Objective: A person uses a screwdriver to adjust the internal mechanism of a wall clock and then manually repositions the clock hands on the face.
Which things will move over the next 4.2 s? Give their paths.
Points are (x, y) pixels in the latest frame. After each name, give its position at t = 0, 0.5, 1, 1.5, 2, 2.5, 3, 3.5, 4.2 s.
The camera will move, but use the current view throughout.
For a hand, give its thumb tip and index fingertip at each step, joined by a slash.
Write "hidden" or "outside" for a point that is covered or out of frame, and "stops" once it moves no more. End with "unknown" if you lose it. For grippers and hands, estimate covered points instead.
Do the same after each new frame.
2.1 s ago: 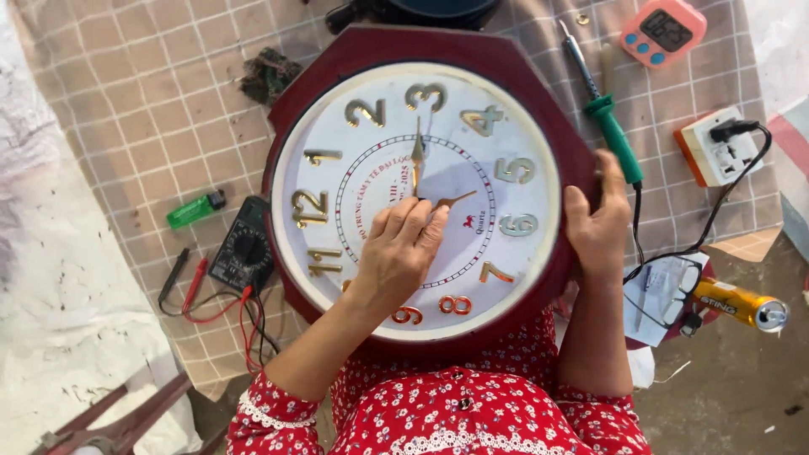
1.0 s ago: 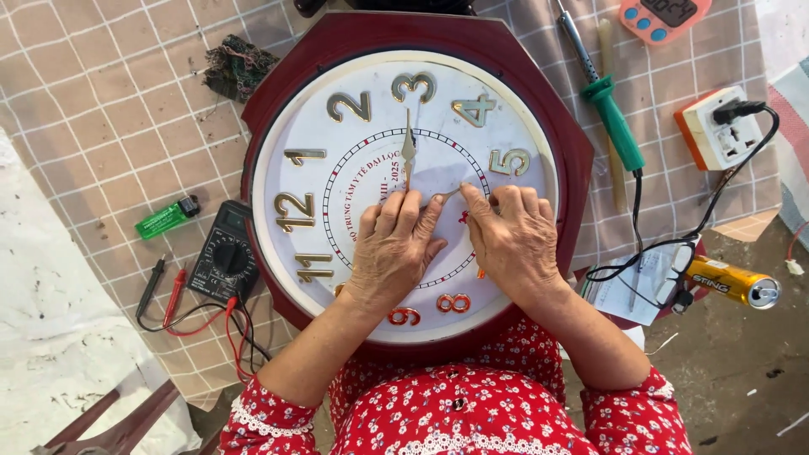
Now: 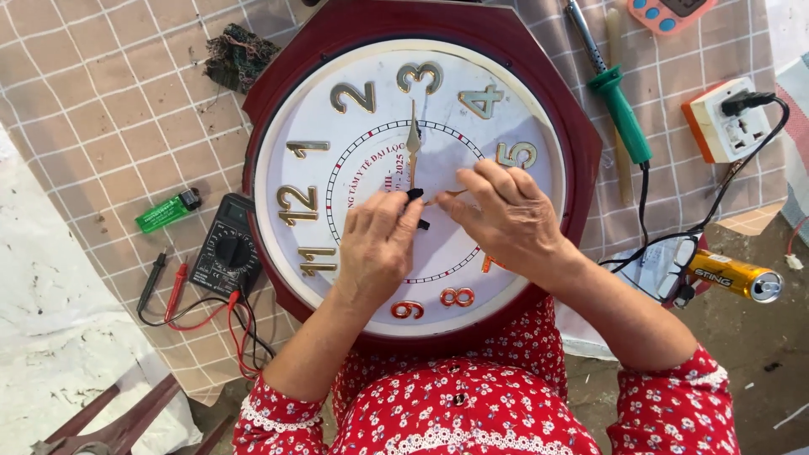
left hand: (414, 216)/(420, 202) (424, 222)/(424, 205) (425, 225)/(425, 207) (418, 214)/(421, 193) (418, 193)/(419, 143) (416, 209)/(418, 139) (418, 217)/(419, 137) (421, 216)/(414, 170) (414, 242)/(406, 200)
right hand: (452, 200)/(444, 197) (457, 198)/(446, 191) (451, 202)/(443, 192) (443, 237)/(440, 194) (448, 239)/(441, 195) (446, 239)/(442, 195) (445, 239)/(440, 195) (449, 237)/(441, 195) (443, 222)/(422, 186)

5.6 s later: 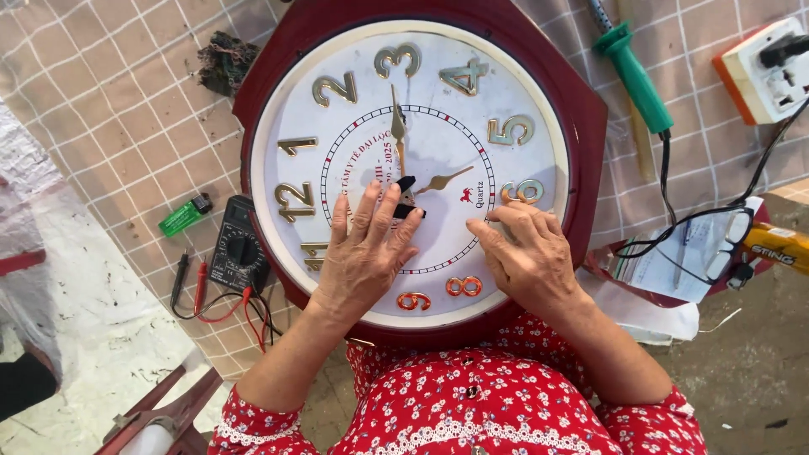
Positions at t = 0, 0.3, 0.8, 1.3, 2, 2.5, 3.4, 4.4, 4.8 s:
left hand: (419, 246)/(422, 211) (417, 249)/(416, 216) (404, 256)/(391, 218) (419, 260)/(402, 225) (407, 229)/(394, 189) (402, 226)/(385, 190) (411, 207)/(403, 177) (410, 229)/(412, 198) (402, 240)/(427, 219)
right hand: (488, 237)/(471, 226) (452, 232)/(426, 224) (469, 236)/(428, 210) (471, 236)/(428, 210) (457, 224)/(421, 197) (466, 214)/(421, 175) (555, 202)/(567, 173) (559, 202)/(560, 175) (561, 203)/(557, 175)

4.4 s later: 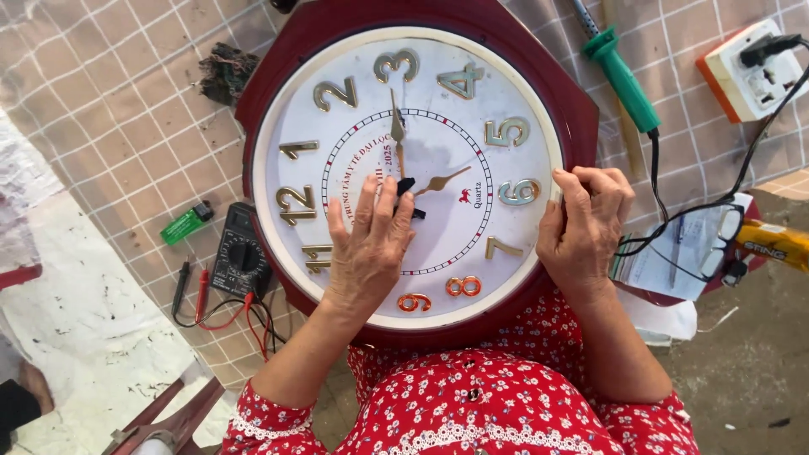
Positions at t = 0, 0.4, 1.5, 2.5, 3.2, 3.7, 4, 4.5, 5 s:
octagonal maroon wall clock: (411, 176) (411, 176) (411, 176) (411, 176) (411, 176) (411, 187) (410, 184) (401, 192) outside
left hand: (410, 229)/(412, 198) (403, 240)/(427, 218) (391, 243)/(409, 232) (399, 185)/(379, 185) (385, 179)/(368, 176) (280, 224)/(240, 214) (269, 219)/(241, 220) (246, 271)/(249, 244) outside
right hand: (555, 198)/(555, 172) (557, 199)/(552, 172) (559, 203)/(575, 167) (428, 181)/(433, 177) (423, 163)/(431, 155) (600, 199)/(611, 164) (573, 200)/(598, 152) (626, 199)/(638, 138) (601, 180)/(611, 151)

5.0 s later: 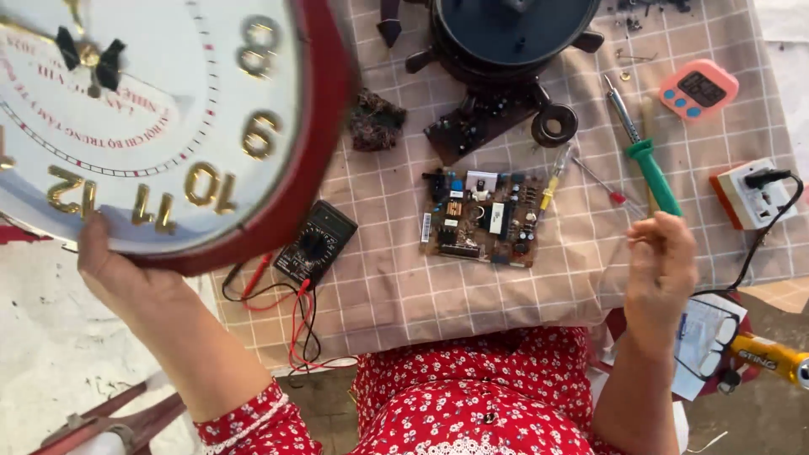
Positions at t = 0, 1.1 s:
octagonal maroon wall clock: (101, 63) (231, 83)
left hand: (101, 222)/(96, 189) (186, 157)/(184, 160)
right hand: (641, 242)/(653, 219) (565, 240)/(559, 228)

